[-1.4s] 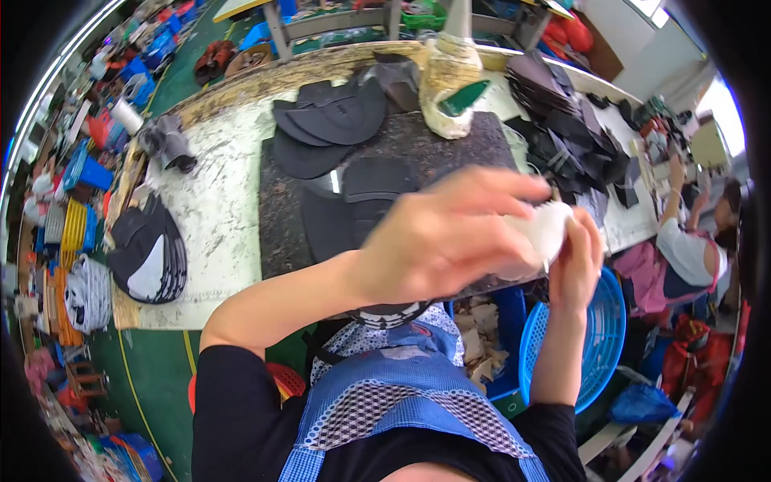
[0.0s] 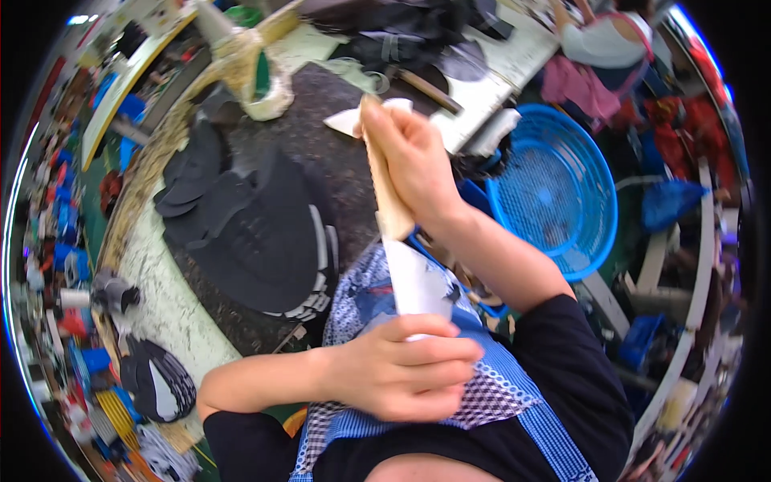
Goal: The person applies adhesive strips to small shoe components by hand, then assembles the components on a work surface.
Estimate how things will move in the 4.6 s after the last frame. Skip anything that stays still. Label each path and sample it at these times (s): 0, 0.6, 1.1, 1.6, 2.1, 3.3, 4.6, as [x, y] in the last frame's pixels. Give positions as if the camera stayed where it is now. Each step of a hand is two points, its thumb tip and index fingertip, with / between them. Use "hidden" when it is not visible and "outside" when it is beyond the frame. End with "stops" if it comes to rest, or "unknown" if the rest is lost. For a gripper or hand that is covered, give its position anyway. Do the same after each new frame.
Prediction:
white serrated adhesive strip: [418, 287] [337, 346] [289, 270] [279, 277] [277, 267] hidden hidden
white serrated adhesive strip: [349, 120] [349, 120] [349, 120] [349, 120] [383, 123] [341, 249] [371, 236]
black fabric shoe upper: [193, 163] [193, 163] [193, 163] [199, 162] [180, 138] [256, 239] [256, 239]
left hand: [440, 389]/[426, 392] [324, 366]/[308, 301] [260, 277]/[250, 280] [213, 185]/[197, 174] [176, 217]/[178, 189] [322, 256]/[325, 264] [356, 229]/[354, 227]
right hand: [374, 112]/[365, 140] [362, 341]/[360, 333] [308, 258]/[315, 241] [333, 343]/[274, 304] [403, 118]/[427, 112] [353, 192]/[347, 223] [394, 221]/[377, 218]

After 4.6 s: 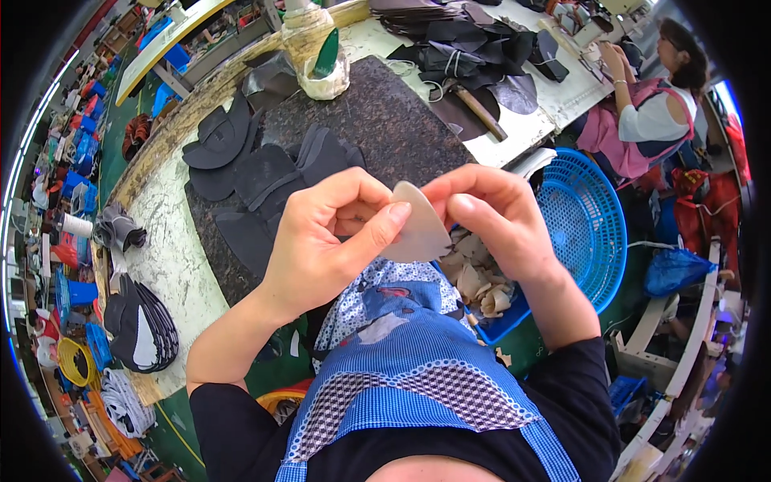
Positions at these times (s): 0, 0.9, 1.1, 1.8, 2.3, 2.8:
white serrated adhesive strip: [416, 227] [437, 226] [465, 294] [335, 292] [319, 253] [320, 257]
black fabric shoe upper: [218, 137] [218, 137] [218, 137] [218, 137] [218, 137] [234, 137]
tan backing paper: hidden [446, 186] [466, 185] hidden hidden hidden
left hand: [406, 216]/[402, 214] [433, 273]/[449, 282] [460, 408]/[433, 390] [290, 302]/[265, 245] [286, 263]/[267, 264] [231, 150]/[228, 144]
right hand: [444, 216]/[425, 211] [443, 193]/[417, 208] [478, 131]/[461, 146] [363, 289]/[362, 270] [346, 251]/[347, 210] [408, 180]/[396, 172]

